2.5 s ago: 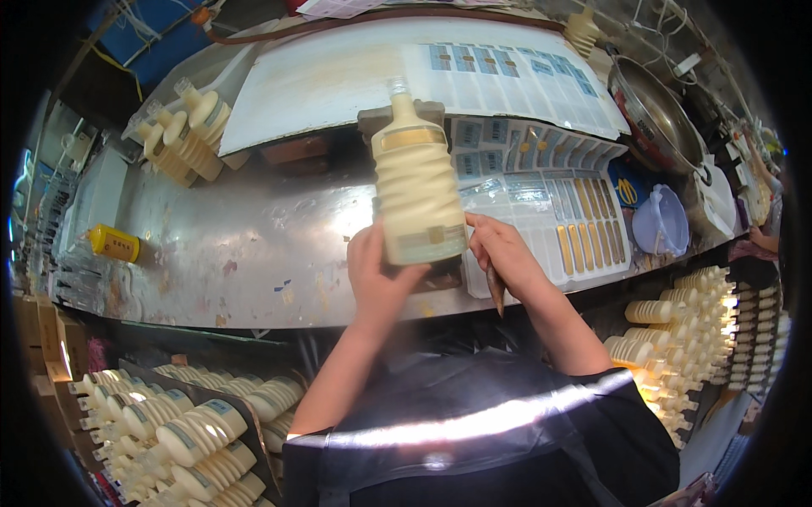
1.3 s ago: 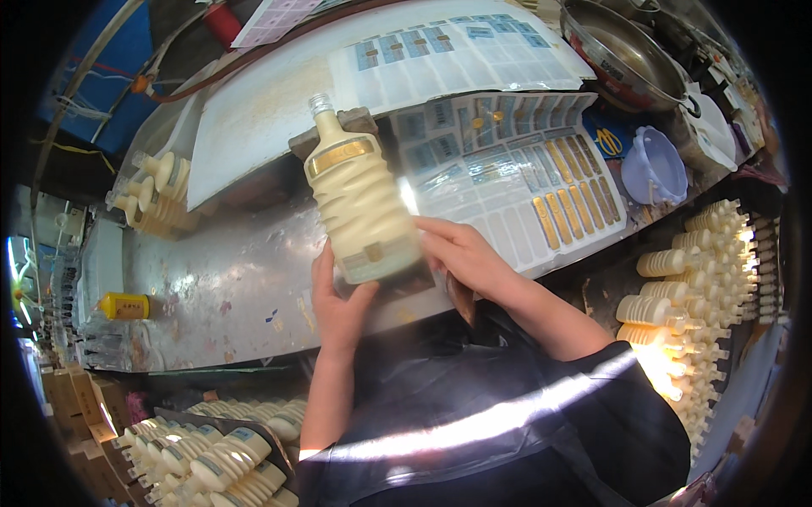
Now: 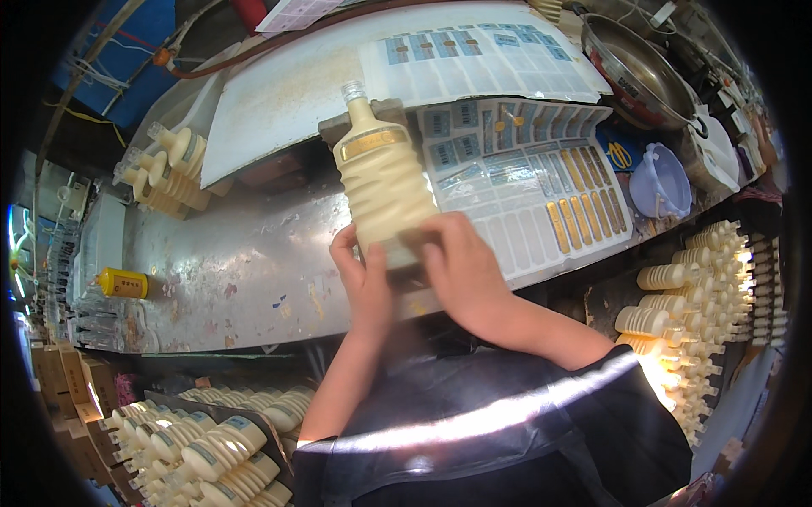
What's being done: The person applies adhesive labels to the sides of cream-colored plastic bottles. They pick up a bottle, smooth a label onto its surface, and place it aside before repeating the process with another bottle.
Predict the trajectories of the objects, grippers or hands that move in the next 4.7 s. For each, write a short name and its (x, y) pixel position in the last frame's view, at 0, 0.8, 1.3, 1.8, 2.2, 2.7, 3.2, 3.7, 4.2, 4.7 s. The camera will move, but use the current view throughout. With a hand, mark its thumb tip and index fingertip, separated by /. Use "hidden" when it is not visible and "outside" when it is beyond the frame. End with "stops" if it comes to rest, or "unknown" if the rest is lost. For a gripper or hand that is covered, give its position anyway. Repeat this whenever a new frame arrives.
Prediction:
cream ribbed bottle: (384, 190) (405, 187) (404, 182) (401, 184) (398, 184) (389, 190) (388, 193) (394, 195) (388, 196) (384, 205)
brown scraper card: (416, 243) (421, 244) (425, 244) (443, 256) (418, 255) (420, 260) (459, 246) (461, 250) (459, 252) (434, 202)
left hand: (376, 244)/(355, 226) (412, 253)/(372, 223) (420, 255)/(373, 223) (422, 259)/(374, 224) (421, 252)/(374, 223) (383, 259)/(356, 230) (348, 242)/(352, 223) (365, 240)/(358, 222) (341, 190)/(326, 170) (348, 120)/(361, 116)
right hand: (432, 246)/(431, 224) (411, 305)/(389, 290) (420, 248)/(429, 230) (452, 243)/(454, 224) (430, 251)/(432, 233) (429, 254)/(432, 232) (466, 229)/(470, 216) (470, 230)/(473, 219) (466, 231)/(470, 219) (440, 191)/(448, 170)

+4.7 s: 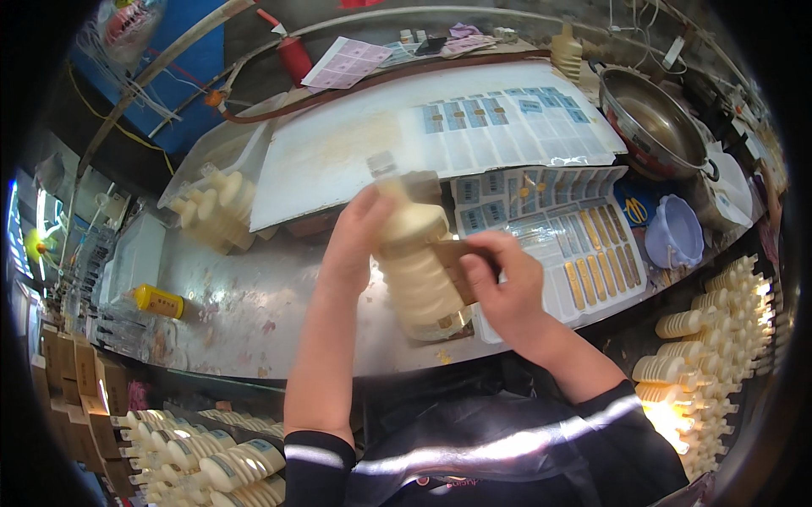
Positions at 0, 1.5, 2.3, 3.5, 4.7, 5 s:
cream ribbed bottle: (416, 264) (182, 265) (192, 245) stops
cream ribbed bottle: hidden hidden (666, 365) (463, 286) (416, 248) (420, 246)
brown scraper card: (459, 267) (634, 290) hidden (573, 386) (594, 377) (581, 359)
left hand: (388, 191)/(399, 186) (155, 238)/(153, 238) (162, 187)/(160, 179) (461, 295)/(453, 247) (418, 268)/(372, 231) (421, 272)/(376, 234)
right hand: (464, 258)/(472, 240) (639, 278)/(634, 270) (679, 375)/(699, 370) (557, 349)/(554, 349) (606, 349)/(608, 345) (588, 320)/(587, 310)

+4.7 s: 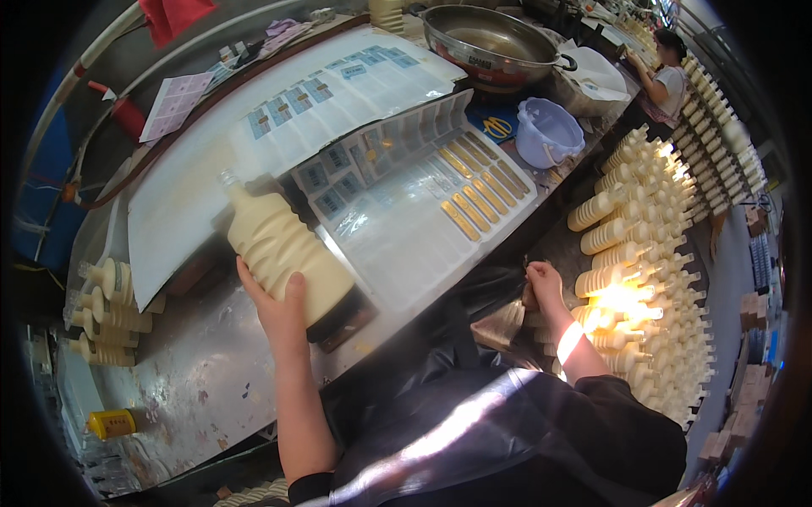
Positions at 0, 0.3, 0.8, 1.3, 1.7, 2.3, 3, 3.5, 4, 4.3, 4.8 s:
brown scraper card: (528, 294) (502, 286) (490, 302) (474, 280) (427, 258) (422, 278) (411, 324) (351, 264) (335, 248) (330, 243) (330, 238)
blue-grey label strip: hidden hidden hidden hidden (396, 202) (420, 270) (343, 268) (265, 244) (258, 242) (262, 235) (263, 229)
left hand: (294, 275)/(240, 259) (298, 277)/(243, 260) (305, 291)/(252, 275) (299, 292)/(251, 276) (298, 300)/(251, 281) (303, 310)/(254, 292) (350, 277)/(332, 270) (247, 252)/(256, 246) (245, 245)/(251, 246) stops
right hand: (526, 264)/(525, 260) (490, 247)/(484, 238) (471, 268)/(463, 252) (445, 244)/(439, 232) (411, 225)/(403, 213) (433, 313)/(430, 292) (367, 274)/(343, 258) (287, 235)/(295, 237) (273, 221)/(283, 230) (276, 213)/(273, 211) (275, 211)/(286, 209)

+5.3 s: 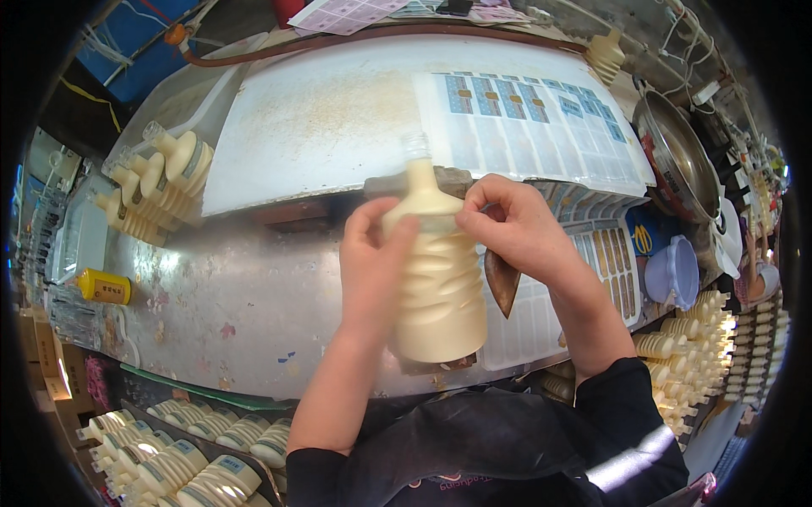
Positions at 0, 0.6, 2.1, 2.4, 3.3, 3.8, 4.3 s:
brown scraper card: (502, 281) (499, 284) (496, 281) (481, 288) (479, 322) (483, 317) (491, 311)
blue-grey label strip: (433, 224) (430, 226) (429, 225) (425, 225) (415, 227) (422, 226) (442, 224)
left hand: (408, 217)/(395, 202) (399, 222)/(394, 203) (381, 215)/(397, 204) (388, 215)/(396, 205) (424, 273)/(376, 222) (429, 279)/(375, 226) (454, 278)/(391, 226)
right hand: (460, 218)/(471, 219) (458, 221)/(473, 224) (459, 210)/(453, 202) (447, 218)/(446, 207) (477, 251)/(467, 215) (480, 250)/(464, 216) (489, 248)/(473, 214)

